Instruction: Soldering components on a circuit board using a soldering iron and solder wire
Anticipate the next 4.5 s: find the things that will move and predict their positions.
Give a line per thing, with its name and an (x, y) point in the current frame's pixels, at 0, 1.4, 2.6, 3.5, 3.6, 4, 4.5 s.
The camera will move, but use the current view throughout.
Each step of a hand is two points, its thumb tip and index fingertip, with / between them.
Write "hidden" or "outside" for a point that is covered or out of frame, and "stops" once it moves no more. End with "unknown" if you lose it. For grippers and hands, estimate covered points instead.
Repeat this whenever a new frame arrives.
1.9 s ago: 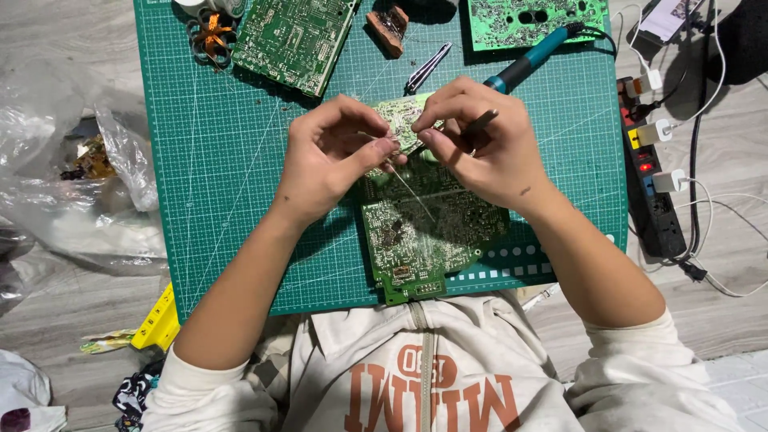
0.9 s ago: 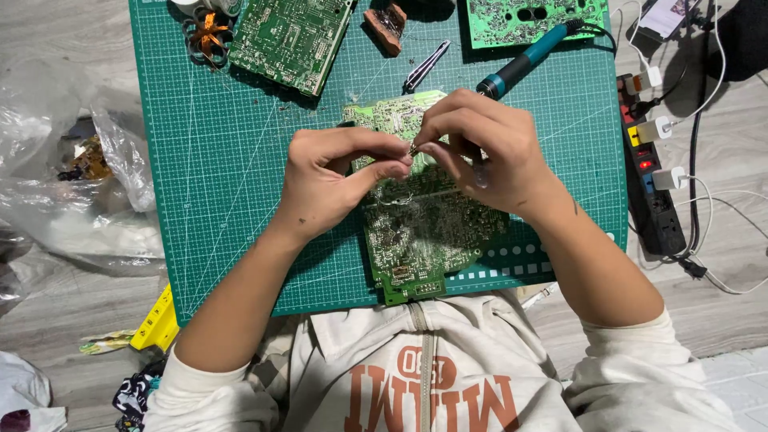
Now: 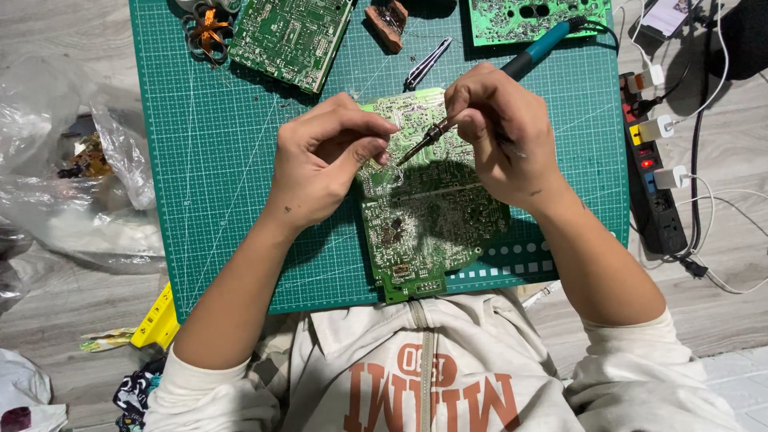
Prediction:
thin silver solder wire: (414, 127) (409, 134) (408, 142) (404, 148) (405, 147) (343, 132) (362, 133)
metal tweezers: (503, 139) (482, 159) (485, 187) (498, 155) (502, 156) (526, 127) (441, 167)
left hand: (387, 138)/(394, 132) (394, 139)/(397, 134) (395, 142)/(394, 145) (398, 152)/(397, 149) (396, 146)/(396, 153) (363, 122)/(363, 121) (381, 132)/(371, 131)
right hand: (463, 114)/(455, 115) (419, 131)/(430, 130) (433, 130)/(436, 126) (406, 157)/(413, 142) (409, 152)/(417, 132) (454, 115)/(484, 47) (381, 182)/(392, 143)

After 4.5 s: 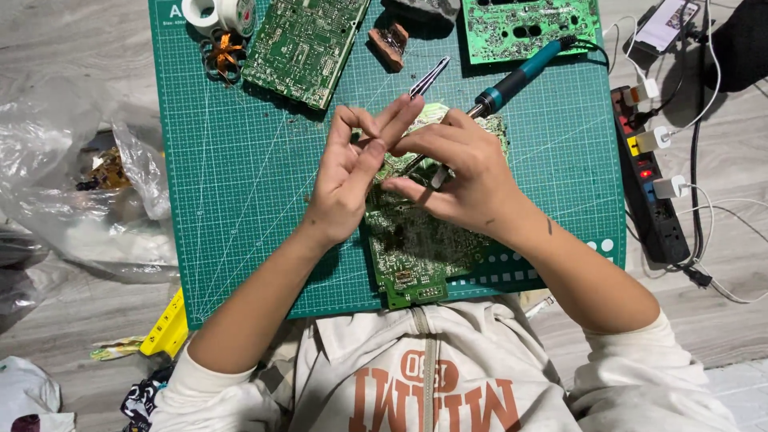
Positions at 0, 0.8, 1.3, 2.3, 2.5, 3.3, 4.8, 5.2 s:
thin silver solder wire: (366, 144) (384, 159) (381, 181) (399, 177) (398, 183) (387, 188) (358, 145) (400, 167)
metal tweezers: (440, 175) (432, 186) (431, 205) (439, 201) (437, 206) (451, 192) (458, 202) (450, 203)
left hand: (383, 143)/(374, 143) (407, 172)/(394, 142) (401, 183)/(402, 163) (401, 182)/(411, 171) (401, 190)/(410, 177) (378, 188)/(386, 189) (353, 149)/(348, 133) (399, 175)/(392, 150)
right hand: (384, 190)/(394, 153) (419, 148)/(421, 151) (407, 168)/(422, 179) (408, 168)/(420, 171) (410, 174)/(426, 179) (427, 160)/(442, 172) (420, 165)/(430, 171) (416, 164)/(426, 170)

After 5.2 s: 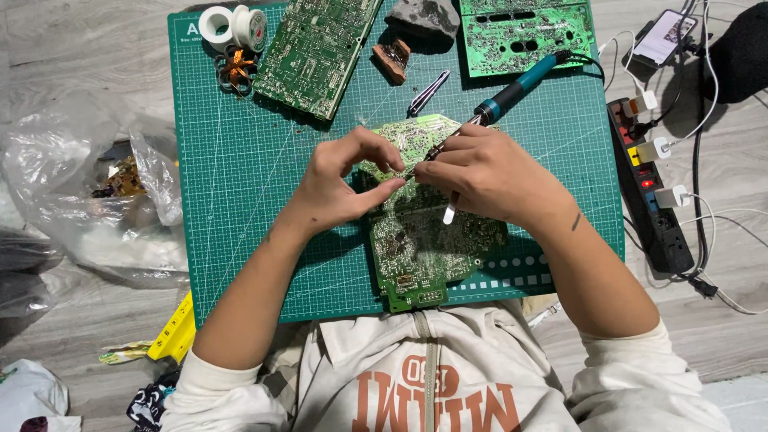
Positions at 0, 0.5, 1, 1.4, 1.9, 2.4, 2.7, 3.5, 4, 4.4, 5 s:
thin silver solder wire: (402, 175) (383, 177) (363, 160) (394, 178) (382, 177) (378, 168) (359, 136) (423, 163) (459, 137) (412, 161) (460, 150)
metal tweezers: (450, 210) (449, 214) (470, 193) (460, 196) (465, 195) (465, 195) (463, 201) (514, 143) (522, 135) (479, 160) (527, 146)
left hand: (401, 183)/(394, 159) (388, 191)/(376, 168) (362, 166)/(348, 150) (392, 179)/(400, 167) (379, 179)/(386, 171) (374, 171)/(381, 167) (350, 140)/(357, 135) (419, 188)/(423, 160) (406, 175)/(406, 151) (404, 177)/(402, 147) (402, 174)/(409, 152)
right hand: (418, 173)/(427, 179) (419, 182)/(423, 187) (442, 162)/(444, 167) (433, 168)/(440, 175) (431, 171)/(445, 178) (428, 173)/(432, 179) (436, 179)/(440, 184) (463, 127)/(459, 129) (447, 149)/(456, 133) (421, 176)/(419, 167) (449, 146)/(452, 151)

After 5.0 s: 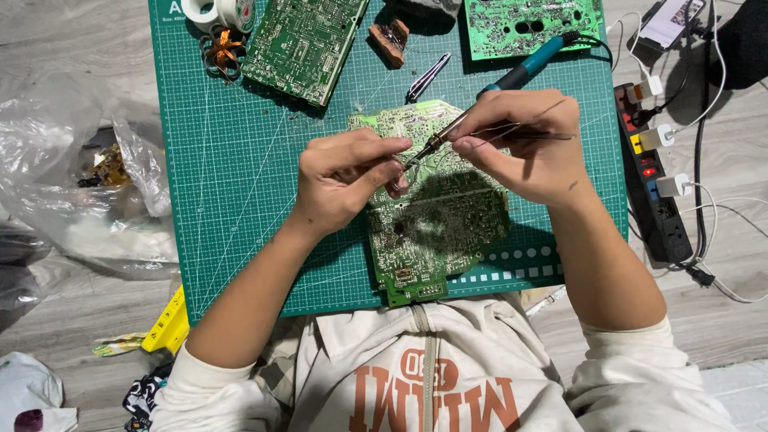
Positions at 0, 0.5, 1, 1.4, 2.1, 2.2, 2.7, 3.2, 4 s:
thin silver solder wire: (462, 139) (436, 144) (429, 144) (400, 166) (406, 155) (406, 153) (400, 158) (405, 157) (405, 144)
metal tweezers: (534, 136) (528, 139) (534, 170) (535, 147) (480, 190) (478, 190) (477, 201) (478, 206) (505, 182)
left hand: (400, 165)/(408, 142) (390, 158)/(390, 138) (407, 156)/(418, 140) (416, 176)/(414, 147) (402, 159)/(391, 134) (401, 158)/(390, 131) (399, 167)/(390, 147) (405, 167)/(399, 165) (389, 147)/(385, 129)
right hand: (450, 135)/(454, 141) (445, 141)/(448, 145) (445, 132)/(441, 133) (452, 118)/(459, 105) (417, 156)/(414, 149) (418, 154)/(416, 146) (424, 147)/(407, 156) (418, 155)/(409, 153) (433, 143)/(427, 138)

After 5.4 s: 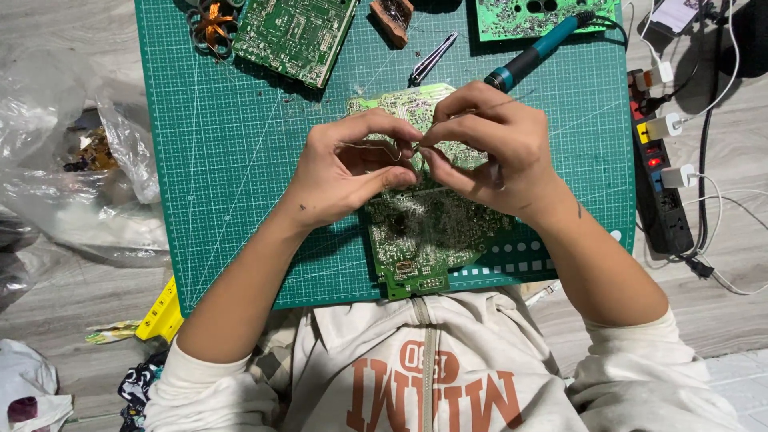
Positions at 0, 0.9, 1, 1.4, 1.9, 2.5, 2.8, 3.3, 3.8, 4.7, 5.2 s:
thin silver solder wire: (412, 146) (411, 148) (413, 143) (413, 145) (400, 166) (342, 154) (341, 152) (394, 147) (405, 141) (423, 126) (455, 107)
metal tweezers: (497, 172) (500, 129) (496, 123) (501, 109) (483, 117) (494, 91) (519, 108) (497, 113) (501, 120) (504, 101) (510, 99)
left hand: (418, 179)/(419, 138) (409, 171)/(411, 130) (411, 169)/(413, 131) (415, 173)/(414, 141) (410, 175)/(413, 156) (395, 159)/(386, 131) (397, 164)/(391, 130) (413, 158)/(407, 135) (400, 143)/(398, 138) (393, 140)/(401, 118) (377, 118)/(379, 95)
right hand: (421, 148)/(427, 141) (439, 116)/(444, 110) (418, 137)/(421, 128) (423, 139)/(426, 137) (418, 145)/(421, 163) (512, 63)/(503, 83) (437, 144)/(447, 138) (407, 155)/(413, 139) (412, 145)/(416, 131) (431, 126)/(432, 121) (434, 112)/(436, 112)

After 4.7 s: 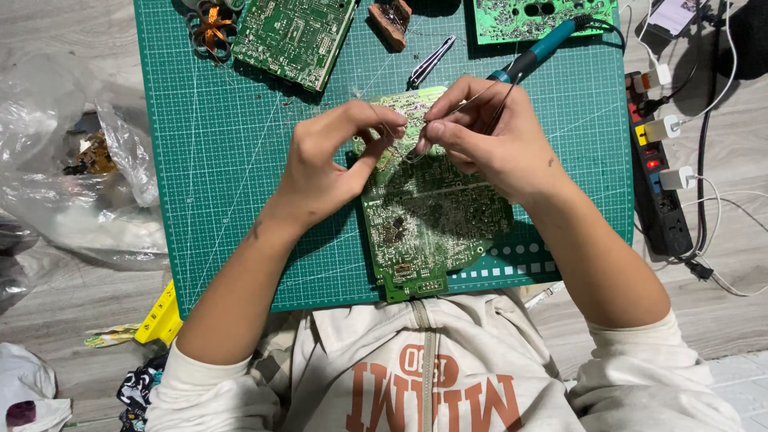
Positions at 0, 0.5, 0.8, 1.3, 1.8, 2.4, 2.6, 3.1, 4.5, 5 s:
thin silver solder wire: (420, 130) (452, 111) (443, 110) (449, 117) (425, 125) (414, 145) (414, 125) (397, 138) (401, 153) (394, 125)
metal tweezers: (500, 106) (506, 104) (509, 107) (506, 127) (503, 133) (479, 135) (492, 129) hidden hidden hidden
left hand: (391, 144)/(399, 122) (375, 122)/(377, 99) (412, 153)/(392, 128) (396, 137)/(393, 128) (396, 139)/(399, 132) (390, 129)/(397, 127) (383, 127)/(383, 123) (392, 137)/(389, 133) (377, 119)/(371, 117) (386, 125)/(380, 119)
right hand: (428, 130)/(429, 124) (431, 117)/(433, 116) (433, 113)/(444, 114) (432, 122)/(431, 117) (437, 113)/(433, 129) (419, 139)/(406, 147) (438, 113)/(452, 125) (403, 142)/(419, 131) (409, 161)/(414, 158) (508, 60)/(512, 101)

